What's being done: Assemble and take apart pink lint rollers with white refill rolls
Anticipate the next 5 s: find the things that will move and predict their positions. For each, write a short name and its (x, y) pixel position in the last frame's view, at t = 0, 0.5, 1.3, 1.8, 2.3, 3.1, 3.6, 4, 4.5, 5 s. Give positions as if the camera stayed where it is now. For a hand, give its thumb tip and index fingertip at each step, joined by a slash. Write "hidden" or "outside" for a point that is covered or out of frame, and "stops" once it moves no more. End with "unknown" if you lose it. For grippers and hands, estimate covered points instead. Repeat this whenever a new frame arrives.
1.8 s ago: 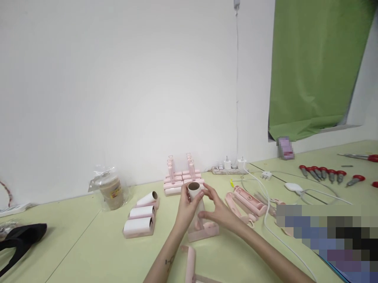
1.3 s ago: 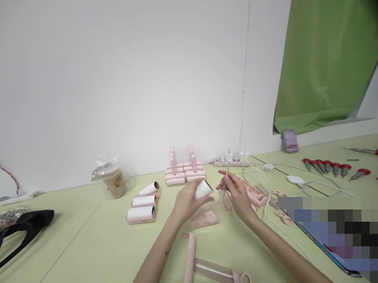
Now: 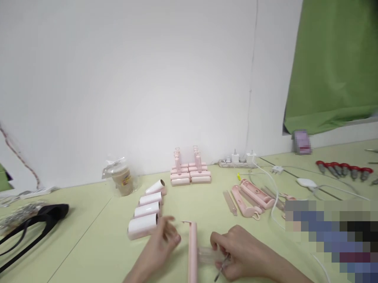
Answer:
small screwdriver: (223, 267) (283, 236) (243, 256) (226, 225) hidden hidden hidden hidden hidden hidden
pink roller frame: (193, 250) (173, 228) (227, 202) stops
clear roller handle: (210, 255) (268, 220) (225, 244) (202, 233) (230, 266) (218, 210) hidden hidden hidden hidden
pink cap with heart loop: hidden hidden hidden (210, 221) (243, 267) (257, 213) (239, 225) stops
white refill roll: (201, 179) (201, 179) (201, 179) (201, 179) (201, 179) (201, 179) (201, 179) (200, 190) (205, 220) (184, 223)
clear pink roller cover: (201, 182) (201, 182) (201, 182) (201, 182) (201, 182) (201, 182) (201, 182) (201, 194) (206, 225) (207, 222)
pink roller frame: (200, 174) (200, 174) (200, 174) (200, 174) (200, 174) (200, 174) (200, 174) (200, 184) (203, 214) (195, 226)
clear roller handle: (198, 163) (198, 163) (198, 163) (198, 163) (198, 163) (198, 163) (198, 163) (200, 174) (202, 200) (225, 223)
pink cap with heart loop: hidden hidden hidden hidden hidden hidden (197, 154) (199, 162) (202, 186) (265, 227)
left hand: (177, 234)/(176, 220) (187, 221)/(185, 214) (224, 208)/(238, 241) (210, 228)/(213, 229) outside/(215, 282) (221, 202)/(215, 199) (221, 195)/(217, 191) (200, 209)/(191, 197) (204, 224)/(193, 206) (175, 206)/(189, 207)
right hand: (223, 266)/(215, 251) (264, 233)/(262, 230) (246, 245)/(233, 233) (222, 227)/(220, 226) (241, 264)/(248, 282) (278, 232)/(258, 214) (210, 177)/(209, 171) (206, 187)/(206, 182) (202, 203)/(204, 198) (222, 231)/(215, 219)

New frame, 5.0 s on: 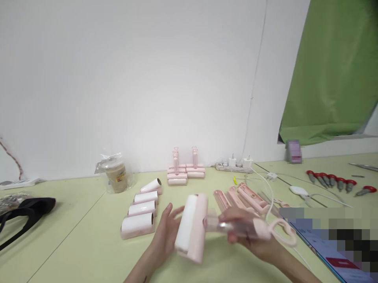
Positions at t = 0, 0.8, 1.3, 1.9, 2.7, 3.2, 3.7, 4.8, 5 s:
small screwdriver: hidden (209, 237) (203, 240) (209, 232) (217, 221) (224, 219) outside (234, 246) (229, 278)
white refill roll: (186, 224) (184, 262) (187, 268) (193, 269) (188, 234) (182, 233) (166, 209) (194, 211) (154, 243)
clear pink roller cover: (204, 225) (204, 221) (204, 221) (204, 221) (204, 221) (204, 221) (204, 221) (194, 220) (157, 254)
pink roller frame: (199, 228) (196, 264) (198, 274) outside (211, 263) stops
clear roller handle: (230, 226) (216, 264) (212, 271) hidden hidden outside outside outside outside
round pink roll end plug: hidden hidden hidden hidden (195, 212) (206, 220) (206, 220) hidden hidden
left hand: (175, 206)/(187, 209) (197, 240)/(195, 236) (201, 245)/(196, 240) (205, 248)/(199, 239) (195, 209)/(194, 217) (191, 210)/(188, 220) (164, 199)/(163, 194) (199, 224)/(199, 203) (158, 248)/(165, 224)
right hand: (225, 234)/(217, 222) (218, 243)/(204, 231) (227, 254)/(202, 233) (222, 261)/(209, 246) (222, 224)/(209, 218) (223, 218)/(216, 216) outside (233, 242)/(228, 248) outside/(224, 282)

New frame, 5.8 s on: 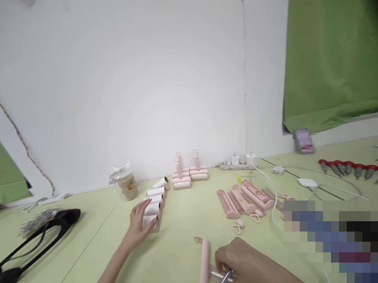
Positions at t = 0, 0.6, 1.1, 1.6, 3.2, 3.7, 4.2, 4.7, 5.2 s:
small screwdriver: (227, 275) (238, 233) (244, 205) (233, 247) (271, 204) hidden hidden hidden (196, 188)
pink roller frame: (204, 259) (198, 240) (194, 228) (217, 205) (217, 208) stops
clear roller handle: (219, 274) (232, 234) (241, 207) (223, 237) hidden (212, 209) (213, 210) stops
pink cap with heart loop: hidden hidden (256, 231) hidden (260, 200) (249, 188) hidden hidden hidden
white refill roll: (182, 185) (182, 185) (182, 185) (182, 185) (182, 185) (182, 185) (181, 184) (188, 209) (193, 203)
clear pink roller cover: (182, 188) (182, 188) (182, 188) (182, 188) (182, 188) (182, 188) (181, 187) (188, 213) (197, 213)
pink roller frame: (181, 179) (181, 179) (181, 179) (181, 179) (181, 179) (181, 179) (180, 179) (187, 203) (191, 195)
clear roller handle: (180, 169) (180, 169) (180, 169) (180, 169) (180, 169) (180, 169) (178, 170) (186, 191) (195, 183)
pink cap with heart loop: hidden hidden hidden hidden hidden (176, 160) (176, 160) (183, 180) (197, 175)

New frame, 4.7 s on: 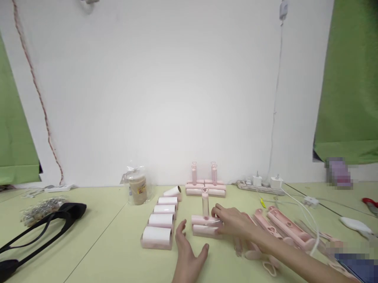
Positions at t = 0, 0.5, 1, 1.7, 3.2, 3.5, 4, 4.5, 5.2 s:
small screwdriver: hidden (223, 205) (230, 225) (244, 263) (228, 257) (231, 251) (236, 240) (239, 236) (241, 221)
white refill roll: (206, 229) (218, 223) (215, 274) outside outside (218, 275) (207, 228) (210, 228) (206, 220)
clear pink roller cover: (206, 233) (217, 236) (221, 232) stops
pink roller frame: (206, 221) (220, 213) (229, 278) outside outside outside (233, 282) stops
clear roller handle: (206, 207) (225, 200) outside outside hidden outside outside stops
pink cap with heart loop: (205, 193) (228, 191) outside hidden hidden hidden hidden hidden hidden
left hand: (203, 243)/(186, 223) (214, 237)/(200, 216) (224, 258)/(224, 258) (231, 268)/(225, 254) (231, 269)/(218, 264) (227, 263)/(214, 257) (215, 231)/(209, 225) (220, 232)/(211, 227) (212, 221)/(208, 215)
right hand: (219, 230)/(215, 218) (217, 204)/(220, 206) (263, 272)/(251, 254) (264, 278)/(244, 260) (251, 282)/(232, 257) outside/(231, 269) (238, 239)/(230, 243) (240, 235)/(231, 237) (241, 221)/(234, 223)

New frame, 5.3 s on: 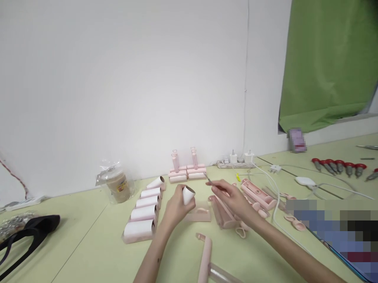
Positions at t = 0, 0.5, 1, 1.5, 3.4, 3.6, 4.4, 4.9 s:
small screwdriver: (216, 186) (217, 183) (218, 180) (249, 168) hidden hidden hidden (213, 231)
white refill roll: (188, 197) (190, 184) (191, 185) (194, 204) (175, 187) stops
clear pink roller cover: (198, 214) (198, 214) (198, 214) (195, 210) (175, 192) stops
pink roller frame: (205, 258) (205, 258) (205, 258) (205, 258) hidden hidden (211, 213) (210, 209)
clear roller handle: (223, 275) (223, 275) (223, 275) (223, 275) hidden hidden (236, 254) (194, 250)
left hand: (193, 198)/(189, 190) (194, 183)/(188, 177) (196, 192)/(195, 175) (198, 209)/(199, 193) unknown
right hand: (214, 187)/(208, 185) (194, 197)/(195, 176) (215, 169)/(210, 167) (245, 152)/(237, 149) unknown

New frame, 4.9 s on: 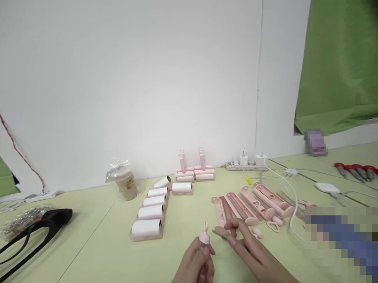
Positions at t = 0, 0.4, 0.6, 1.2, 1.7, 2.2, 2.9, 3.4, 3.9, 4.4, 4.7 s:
small screwdriver: (223, 235) (233, 257) hidden hidden hidden hidden (237, 254) (272, 262) (242, 251) (220, 243) (223, 244)
clear roller handle: (204, 253) (205, 236) (206, 229) (206, 217) hidden hidden hidden (216, 211) stops
pink cap with heart loop: (205, 234) (233, 260) (233, 231) (234, 197) (242, 200) stops
pink lint roller with white roll: (204, 172) (204, 172) (204, 172) (204, 172) (204, 172) (201, 173) (216, 237) (224, 235) (196, 265) (198, 261) (200, 264)
clear pink roller cover: (205, 178) (205, 178) (205, 178) (205, 178) (205, 178) (201, 179) (215, 253) (194, 237) (203, 231) stops
right hand: (230, 238)/(225, 231) (239, 279)/(219, 264) unknown

